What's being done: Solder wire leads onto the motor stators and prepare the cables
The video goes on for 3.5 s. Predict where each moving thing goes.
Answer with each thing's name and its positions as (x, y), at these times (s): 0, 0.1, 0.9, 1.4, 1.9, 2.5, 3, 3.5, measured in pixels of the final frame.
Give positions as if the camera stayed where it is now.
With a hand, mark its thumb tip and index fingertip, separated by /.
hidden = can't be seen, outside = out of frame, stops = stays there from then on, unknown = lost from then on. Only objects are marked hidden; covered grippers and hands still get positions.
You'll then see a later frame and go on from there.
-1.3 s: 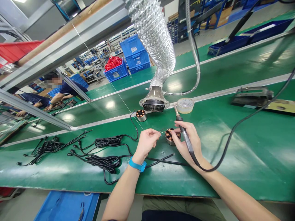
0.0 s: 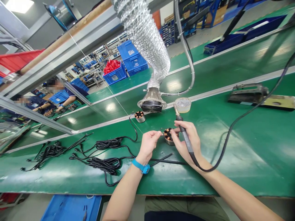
gray soldering iron: (184, 132) (184, 132) (186, 132) (188, 132) (190, 130) (192, 128) (193, 131) (193, 135)
copper-wound motor stator: (169, 136) (169, 136) (170, 136) (170, 136) (171, 136) (143, 122) (145, 123) (142, 123)
thin solder wire: (120, 103) (120, 103) (122, 103) (122, 102) (124, 97) (134, 99) stops
black power cable: (108, 144) (108, 144) (109, 144) (109, 145) (108, 145) (103, 146) (125, 142) hidden
left hand: (162, 131)/(163, 136) (162, 131)/(163, 136) (162, 132)/(162, 135) (158, 128)/(160, 135) (163, 132)/(162, 137) (136, 115)/(134, 117) (146, 128)/(144, 124) (145, 126)/(139, 128)
right hand: (174, 131)/(175, 122) (174, 131)/(176, 122) (175, 130)/(177, 123) (176, 130)/(179, 121) (179, 128)/(183, 120) (181, 128)/(185, 119) (185, 130)/(185, 121) (186, 133)/(185, 123)

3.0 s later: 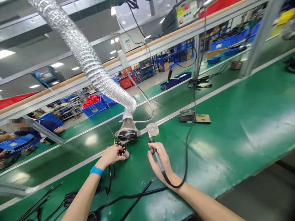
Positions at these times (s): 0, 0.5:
left hand: (124, 158)/(122, 154) (123, 155)/(118, 159)

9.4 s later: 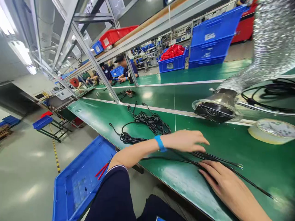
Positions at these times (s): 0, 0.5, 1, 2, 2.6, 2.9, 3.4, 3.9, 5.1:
bundle of black power cables: (131, 139) (131, 139) (138, 142) (145, 145) (141, 143) stops
black power cable: (158, 127) (163, 128) (163, 128) (163, 128) (156, 126) (153, 126) (146, 132) stops
left hand: (205, 147)/(206, 142) (136, 124)/(134, 120) (120, 117)/(119, 117) (183, 153)/(178, 148) (150, 124)/(153, 119) (143, 124)/(146, 122) (147, 122)/(149, 122) (152, 123)/(146, 126) (159, 126)/(159, 126)
right hand: (202, 173)/(198, 164) (202, 173)/(199, 164) (204, 170)/(200, 166) (213, 170)/(207, 167) (206, 169)/(204, 162) (206, 168)/(204, 160) (204, 163)/(204, 160) (199, 155)/(207, 163) (175, 144)/(174, 143)

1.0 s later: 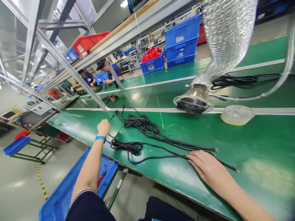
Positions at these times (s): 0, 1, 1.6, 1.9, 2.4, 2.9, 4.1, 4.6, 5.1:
bundle of black power cables: (128, 147) (134, 149) (130, 147) stops
black power cable: (148, 129) (148, 129) (143, 127) (141, 127) (135, 134) stops
left hand: (108, 123)/(107, 124) (172, 148)/(167, 144) (139, 125)/(141, 121) (132, 127)/(135, 124) (136, 124)/(138, 124) (141, 124)/(136, 128) (148, 126)/(148, 125) (147, 121)/(148, 119) (146, 120)/(146, 119)
right hand: (191, 161)/(188, 157) (197, 159)/(193, 157) (192, 159)/(190, 152) (192, 158)/(191, 151) (190, 153)/(190, 151) (185, 147)/(193, 153) (164, 140)/(163, 139) (161, 137)/(159, 139) (165, 142)/(166, 142)

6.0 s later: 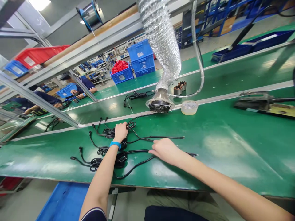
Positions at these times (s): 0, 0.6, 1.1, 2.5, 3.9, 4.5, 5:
bundle of black power cables: (108, 161) (108, 161) (108, 161) (108, 161) (109, 160) (104, 156) (101, 158)
black power cable: (115, 146) (115, 146) (115, 146) (115, 144) (113, 140) stops
left hand: (126, 127)/(126, 127) (125, 128)/(127, 127) (116, 129)/(118, 127) (113, 151)/(113, 147) (128, 160)/(126, 147) (106, 150)/(106, 155) (129, 126)/(126, 123)
right hand: (151, 149)/(158, 149) (163, 129)/(162, 131) (151, 121)/(152, 123) (152, 146)/(149, 140) (154, 149)/(153, 141) (150, 154)/(150, 156) (149, 154)/(150, 155)

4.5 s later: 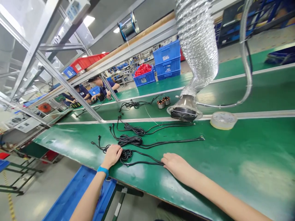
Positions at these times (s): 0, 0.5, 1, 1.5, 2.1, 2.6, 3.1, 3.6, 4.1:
black power cable: (130, 141) (130, 141) (125, 141) (123, 140) (124, 141) (127, 143) stops
left hand: (122, 149)/(121, 153) (147, 130)/(144, 127) (147, 137)/(146, 134) (136, 143)/(142, 133) (137, 143)/(141, 141) (162, 134)/(161, 132) (173, 143)/(172, 141) (177, 148)/(174, 145) (180, 146)/(179, 142)
right hand: (166, 164)/(166, 166) (166, 164)/(165, 166) (167, 166)/(166, 165) (167, 166)/(168, 166) (167, 168)/(168, 169) (183, 159)/(187, 158) (198, 150)/(195, 150) (203, 144)/(200, 146) (216, 137)/(212, 140)

